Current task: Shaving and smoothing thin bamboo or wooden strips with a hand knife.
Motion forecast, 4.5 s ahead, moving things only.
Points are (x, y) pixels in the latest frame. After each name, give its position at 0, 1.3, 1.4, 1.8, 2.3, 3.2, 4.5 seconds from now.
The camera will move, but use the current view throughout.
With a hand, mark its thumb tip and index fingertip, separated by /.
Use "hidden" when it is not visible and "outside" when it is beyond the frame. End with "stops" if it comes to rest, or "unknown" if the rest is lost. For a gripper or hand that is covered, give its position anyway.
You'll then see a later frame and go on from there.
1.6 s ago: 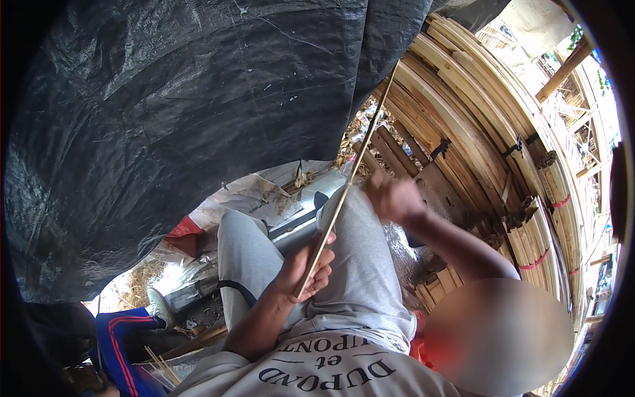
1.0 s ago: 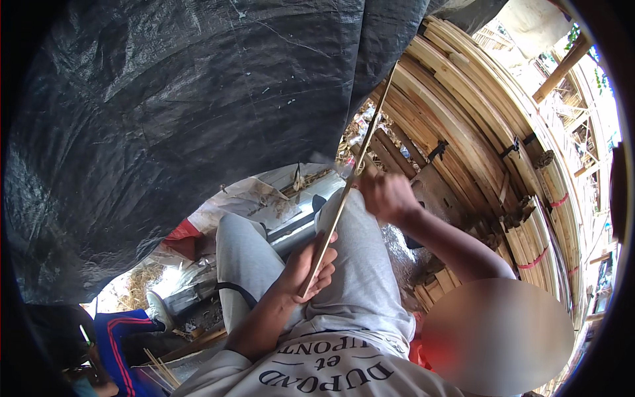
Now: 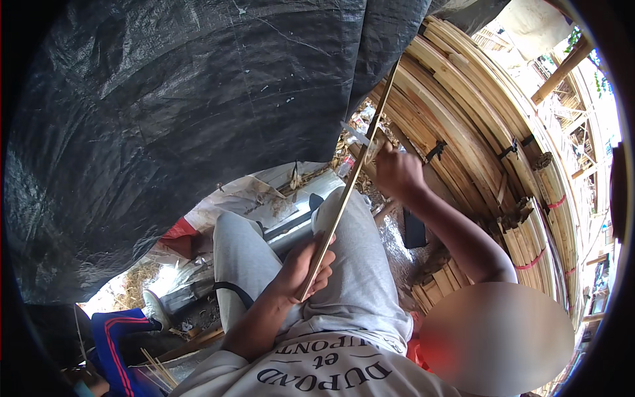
long thin bamboo strip: (351, 183) (346, 178) (345, 177) (343, 178) (336, 182) (349, 183) (348, 185)
green-handled knife: (371, 145) (389, 128) (380, 133) (337, 205) (315, 233) (335, 234) (338, 233)
left hand: (320, 237)/(333, 244) (314, 239)/(323, 241) (314, 238)/(322, 240) (310, 239)/(325, 239) (300, 239)/(314, 245) (317, 238)/(330, 247) (316, 239)/(329, 246)
right hand: (378, 156)/(386, 159) (395, 133)/(402, 133) (387, 143)/(391, 137) (346, 214)/(356, 211) (324, 246)/(332, 235) (351, 245)/(357, 240) (347, 234)/(360, 230)

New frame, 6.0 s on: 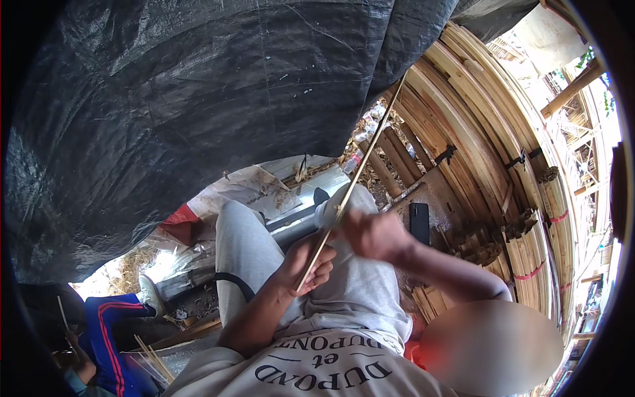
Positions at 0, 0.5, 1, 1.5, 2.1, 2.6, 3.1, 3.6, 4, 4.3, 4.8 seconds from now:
long thin bamboo strip: (353, 182) (350, 179) (354, 178) (349, 175) (341, 171) (339, 167) stops
green-handled knife: (335, 226) (327, 230) (336, 222) (345, 202) (323, 211) (314, 214) (319, 205) (319, 195) (320, 198) (325, 196) (350, 177)
left hand: (322, 234)/(331, 241) (313, 230)/(324, 234) (319, 231)/(334, 234) (314, 229)/(327, 233) (305, 221)/(319, 222) (301, 216)/(314, 221) (306, 216)/(320, 219) (306, 213)/(312, 219) stops
right hand: (343, 230)/(356, 220) (340, 236)/(349, 231) (341, 232)/(355, 227) (354, 210)/(363, 206) (328, 219)/(344, 215) (320, 225)/(338, 216) (325, 214)/(343, 201) (325, 204)/(338, 198) (331, 202)/(342, 193) (335, 196)/(345, 194) (352, 178)/(362, 171)

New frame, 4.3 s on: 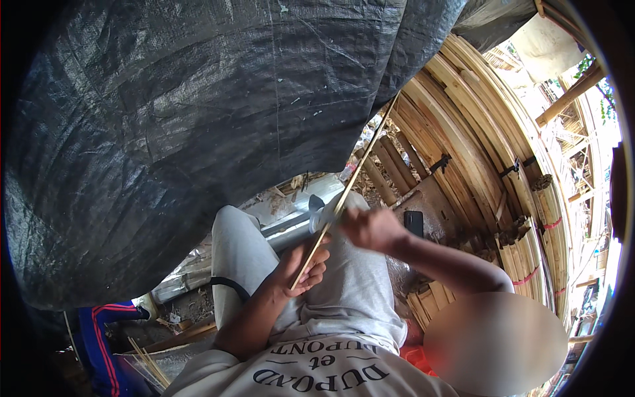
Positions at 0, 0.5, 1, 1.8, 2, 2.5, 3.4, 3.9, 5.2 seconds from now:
green-handled knife: (335, 218) (358, 196) (361, 164) (347, 202) (366, 158) (375, 144) (397, 136) (410, 147) (327, 247)
right hand: (345, 218)/(355, 216) (359, 198)/(369, 191) (363, 179)/(370, 173) (363, 188)/(368, 186) (373, 173)/(376, 167) (385, 152)/(392, 152) (400, 147)/(407, 145) (408, 151)/(416, 163) (335, 253)/(346, 249)

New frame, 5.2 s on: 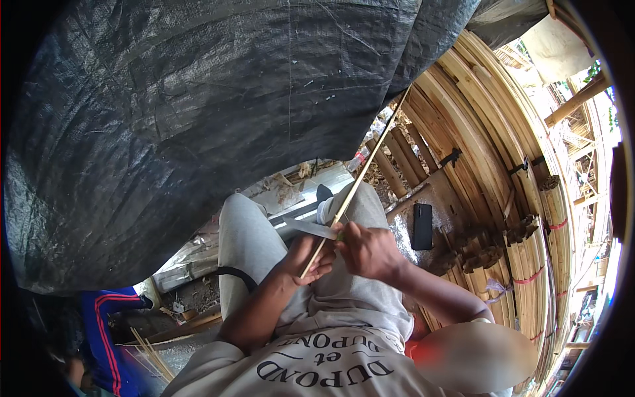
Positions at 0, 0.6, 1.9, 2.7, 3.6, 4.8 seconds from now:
long thin bamboo strip: (357, 183) (359, 181) (370, 185) (373, 184) (365, 182) (357, 175)
green-handled knife: (332, 234) (366, 200) (353, 231) (389, 174) (378, 151) (399, 126)
left hand: (322, 226)/(341, 233) (327, 229)/(335, 234) (339, 231)/(350, 239) (345, 235)/(346, 243) (337, 231)/(340, 238) (326, 219)/(330, 225)
right hand: (341, 241)/(352, 237) (368, 208)/(375, 210) (356, 240)/(363, 245) (396, 185)/(401, 191) (392, 164)/(396, 168) (404, 141)/(409, 139)

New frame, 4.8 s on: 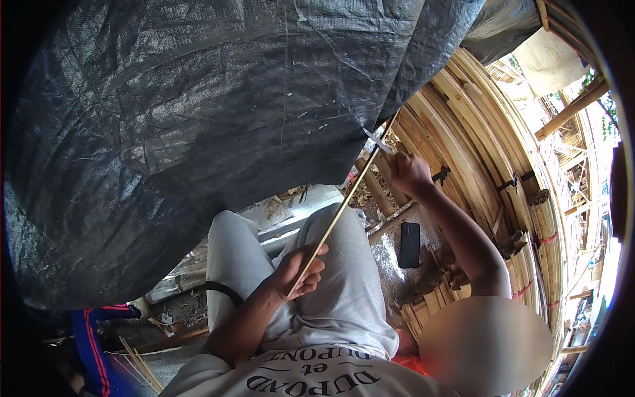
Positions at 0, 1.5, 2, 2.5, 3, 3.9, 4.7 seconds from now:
long thin bamboo strip: (345, 203) (342, 198) (339, 199) (339, 201) (340, 200) (332, 200) (339, 201)
green-handled knife: (386, 150) (380, 170) (355, 187) (335, 230) (374, 161) (353, 195) (374, 162)
right hand: (391, 165)/(396, 162) (386, 178)/(389, 180) (369, 200)/(374, 206) (345, 228)/(354, 232) (379, 174)/(381, 177) (365, 195)/(366, 192) (379, 174)/(381, 182)

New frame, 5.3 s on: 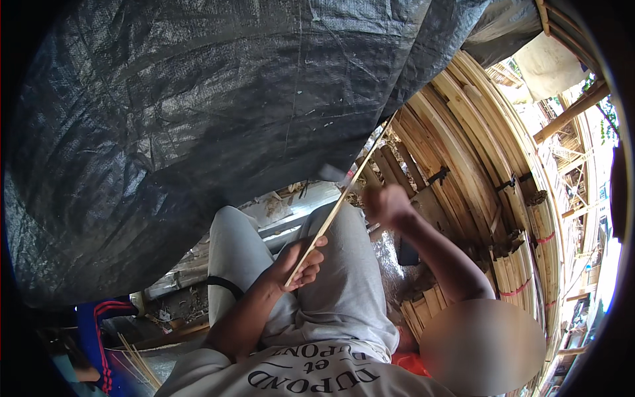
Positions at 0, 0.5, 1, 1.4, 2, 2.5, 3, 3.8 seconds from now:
green-handled knife: (357, 186) (331, 221) (378, 216) (393, 192) (330, 225) (354, 197) (334, 232) (334, 242)
right hand: (365, 200)/(372, 200) (336, 227)/(350, 227) (371, 213)/(368, 228) (386, 194)/(373, 207) (339, 227)/(351, 230) (360, 200)/(371, 204) (342, 233)/(353, 233) (338, 242)/(355, 248)

